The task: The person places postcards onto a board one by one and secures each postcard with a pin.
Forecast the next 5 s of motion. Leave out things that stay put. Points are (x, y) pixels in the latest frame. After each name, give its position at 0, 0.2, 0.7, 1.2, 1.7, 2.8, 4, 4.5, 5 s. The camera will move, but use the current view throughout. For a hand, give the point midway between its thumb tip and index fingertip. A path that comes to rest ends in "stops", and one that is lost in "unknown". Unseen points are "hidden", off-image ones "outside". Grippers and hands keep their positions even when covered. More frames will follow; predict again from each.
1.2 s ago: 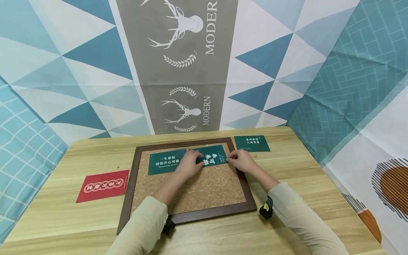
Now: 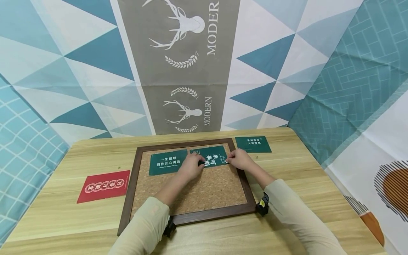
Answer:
left hand: (202, 165) (201, 165) (201, 165) (201, 165) (201, 165) (201, 165) (200, 164) (188, 159) (173, 157)
right hand: (224, 162) (224, 162) (225, 162) (227, 161) (227, 161) (228, 161) (234, 157) (248, 151) (264, 148)

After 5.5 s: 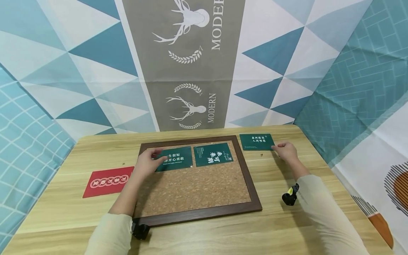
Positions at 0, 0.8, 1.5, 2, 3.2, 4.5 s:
left hand: (159, 154) (140, 158) (137, 163) stops

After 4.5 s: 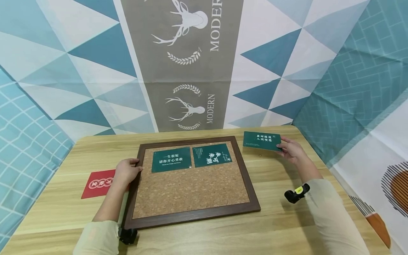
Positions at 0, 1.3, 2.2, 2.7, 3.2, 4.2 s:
green postcard with two lines of white text (星河滚烫 人间理想): (262, 141) (255, 147) (249, 151) (241, 157) (234, 163) (223, 174)
right hand: (277, 142) (271, 146) (263, 148) (257, 152) (250, 156) (236, 164)

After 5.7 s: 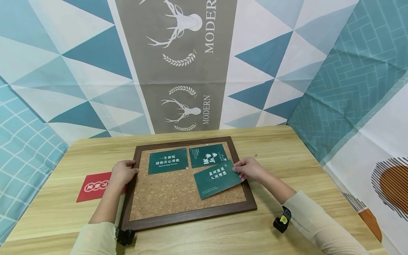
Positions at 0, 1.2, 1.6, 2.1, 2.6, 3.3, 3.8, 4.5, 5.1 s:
right hand: (230, 170) (228, 173) (227, 173) (228, 171) (239, 162) (255, 154) stops

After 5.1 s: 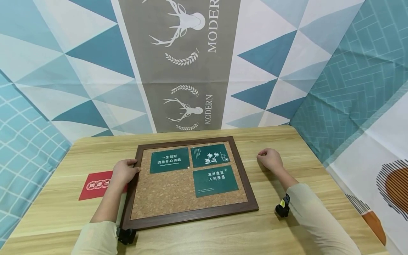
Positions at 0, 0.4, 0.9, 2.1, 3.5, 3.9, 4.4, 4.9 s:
small metal pin: (258, 156) (258, 156) (255, 155) (246, 154) (240, 156) (236, 159) (234, 161) (231, 162)
left hand: (132, 165) (132, 166) (132, 165) (147, 159) (166, 162) (175, 164) (185, 169) (194, 175)
right hand: (257, 157) (257, 156) (254, 155) (244, 155) (238, 158) (235, 160) (232, 162) (230, 164)

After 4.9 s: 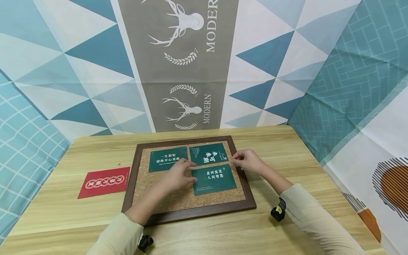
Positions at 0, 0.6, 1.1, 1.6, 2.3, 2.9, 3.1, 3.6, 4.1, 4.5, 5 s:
left hand: (193, 174) (199, 179) (201, 181) stops

